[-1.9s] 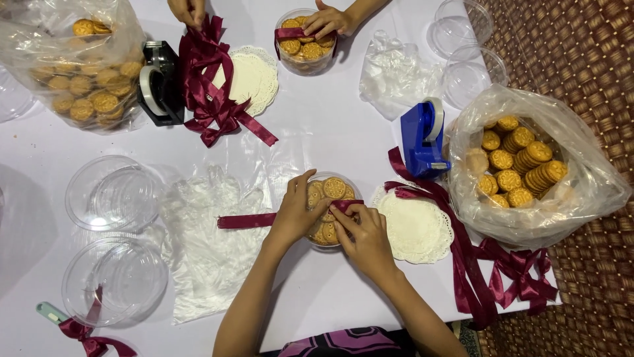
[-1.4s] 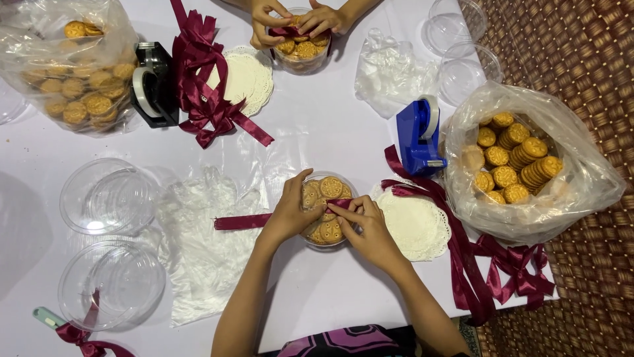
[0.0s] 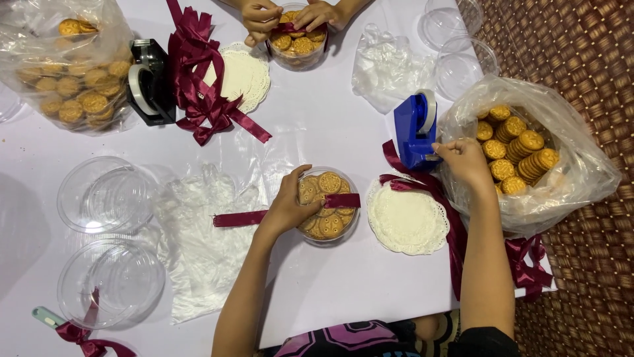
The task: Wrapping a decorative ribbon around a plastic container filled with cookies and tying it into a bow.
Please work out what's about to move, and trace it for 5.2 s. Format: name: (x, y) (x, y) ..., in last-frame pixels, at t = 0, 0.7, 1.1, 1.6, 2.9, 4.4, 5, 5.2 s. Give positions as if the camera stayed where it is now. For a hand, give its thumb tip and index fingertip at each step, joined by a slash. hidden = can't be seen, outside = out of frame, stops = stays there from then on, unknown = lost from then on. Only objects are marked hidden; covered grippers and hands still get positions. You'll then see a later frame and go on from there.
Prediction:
piece of clear tape: hidden (434, 159) (436, 165) (435, 172) (422, 189) (329, 205) stops
right hand: (435, 147)/(437, 150) (442, 161)/(441, 165) (440, 168)/(436, 174) (439, 176)/(435, 183) (424, 193)/(423, 190) (331, 212)/(333, 208) (329, 213)/(335, 194) (332, 203)/(335, 194)

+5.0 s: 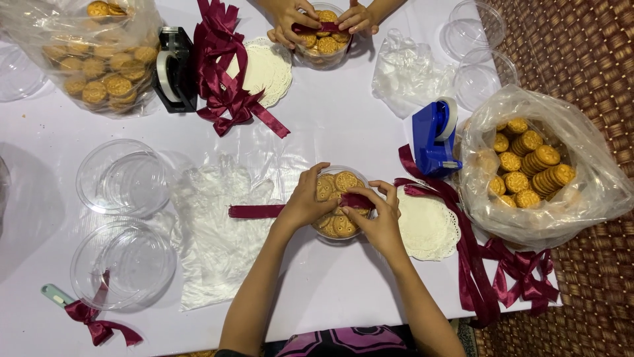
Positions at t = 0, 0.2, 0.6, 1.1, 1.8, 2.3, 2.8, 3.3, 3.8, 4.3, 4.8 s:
maroon satin ribbon strip: (281, 210) (282, 210) (282, 209) (281, 208) (275, 210) (293, 210) (294, 200) (318, 205) (334, 198) stops
left hand: (341, 203)/(330, 165) (339, 204)/(330, 165) (338, 203)/(330, 164) (337, 204)/(330, 164) (331, 195)/(329, 163) (275, 217)/(271, 201) (288, 191)/(293, 179) (321, 194)/(326, 183) (321, 196)/(327, 185) (332, 194)/(327, 193) (336, 197)/(327, 171)
right hand: (343, 210)/(350, 192) (347, 201)/(350, 192) (345, 193)/(349, 190) (341, 192)/(352, 165) (338, 192)/(353, 164) (350, 189)/(361, 166) (356, 190)/(360, 174) (328, 216)/(328, 190) (326, 204)/(330, 197) (344, 201)/(345, 193) (344, 200)/(362, 180)

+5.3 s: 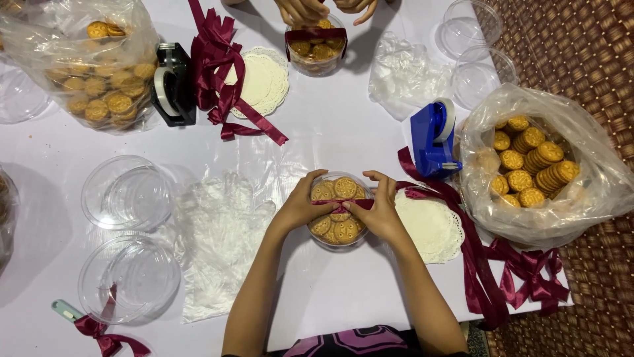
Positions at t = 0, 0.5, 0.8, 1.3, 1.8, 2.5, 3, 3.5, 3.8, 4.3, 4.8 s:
piece of clear tape: hidden hidden hidden hidden (450, 169) (451, 171) (450, 177) (445, 188) (446, 188) (409, 202) (349, 211)
right hand: (345, 209)/(365, 178) (373, 194)/(383, 175) (459, 167)/(455, 159) (454, 155)/(454, 155) (460, 166)/(459, 170) (453, 173)/(448, 175) (453, 184)/(446, 185) (446, 190)/(442, 192) (446, 191)/(446, 194) (403, 212)/(405, 206) (351, 219)/(351, 212)

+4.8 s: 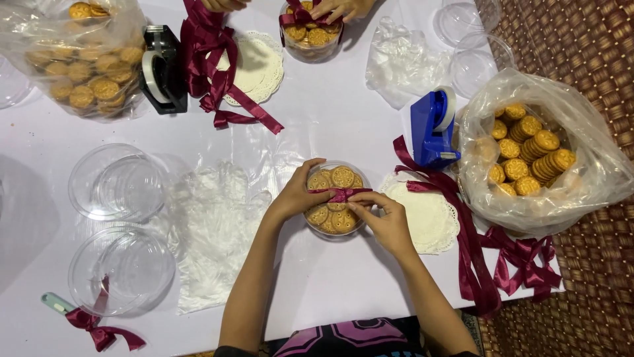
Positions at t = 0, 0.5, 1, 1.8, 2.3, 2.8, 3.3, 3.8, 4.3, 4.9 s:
piece of clear tape: (347, 199) (341, 199) (339, 198) (334, 194) (337, 195) (337, 195) hidden hidden hidden hidden
left hand: (338, 199)/(327, 162) (338, 198)/(328, 162) (338, 198)/(327, 162) (337, 198)/(327, 163) (337, 198)/(325, 161) (339, 198)/(328, 162) (334, 182)/(327, 157) (338, 180)/(330, 158) (346, 182)/(336, 161) (339, 179)/(331, 158)
right hand: (348, 208)/(348, 200) (345, 208)/(343, 203) (340, 207)/(341, 200) (338, 191)/(342, 187) (333, 191)/(353, 156) (335, 194)/(356, 156) (384, 190)/(390, 177) (520, 253)/(529, 251) (515, 268)/(526, 265) (499, 252)/(511, 250)

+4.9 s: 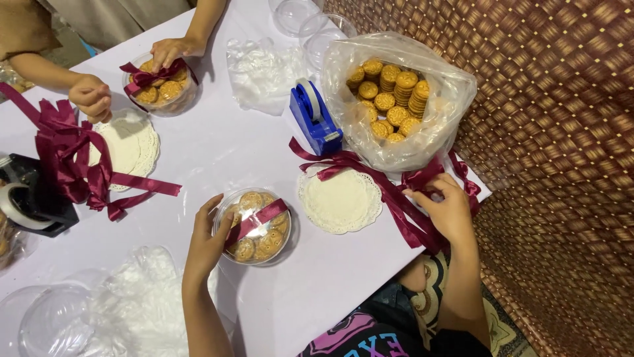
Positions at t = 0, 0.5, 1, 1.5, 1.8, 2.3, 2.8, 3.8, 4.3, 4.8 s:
maroon satin ribbon bow: (424, 180) (271, 212) (236, 215) (231, 208) (231, 210) (234, 216) (233, 211) (223, 212) stops
left hand: (233, 213)/(221, 196) (244, 234)/(237, 205) (233, 227)/(231, 214) (233, 210)/(233, 207) (235, 209)/(234, 204) (239, 222)/(235, 209) (236, 219)/(236, 212) (226, 209)/(225, 201) (225, 209)/(223, 204) (226, 213)/(211, 192)
right hand: (408, 196)/(418, 189) (271, 214)/(274, 217) (257, 201)/(252, 183) (245, 207)/(245, 198) (242, 208)/(238, 198) (240, 204)/(243, 200) (242, 199)/(243, 196) (243, 220)/(239, 204) (249, 223)/(253, 209) (246, 218)/(243, 203)

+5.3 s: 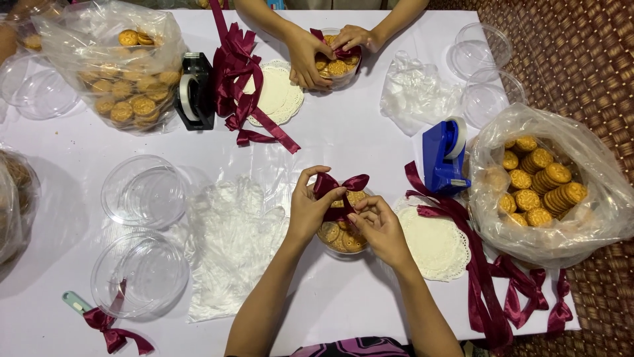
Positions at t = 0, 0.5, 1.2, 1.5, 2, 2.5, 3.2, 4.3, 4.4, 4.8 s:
maroon satin ribbon bow: (341, 188) (349, 200) (347, 191) (348, 191) (351, 192) (348, 196) (349, 197) (351, 211) stops
left hand: (345, 190)/(329, 170) (352, 205)/(336, 175) (356, 201)/(336, 179) (355, 198)/(338, 178) (342, 183)/(346, 185) (333, 187)/(334, 198) (334, 184)/(333, 191) (346, 214)/(343, 204) stops
right hand: (351, 216)/(357, 206) (363, 201)/(367, 173) (342, 178)/(342, 179) (349, 178)/(346, 173) (363, 186)/(359, 185) (367, 178)/(360, 196) (370, 179)/(366, 197) (357, 202)/(368, 198) (358, 202)/(368, 196) (410, 196)/(411, 193)

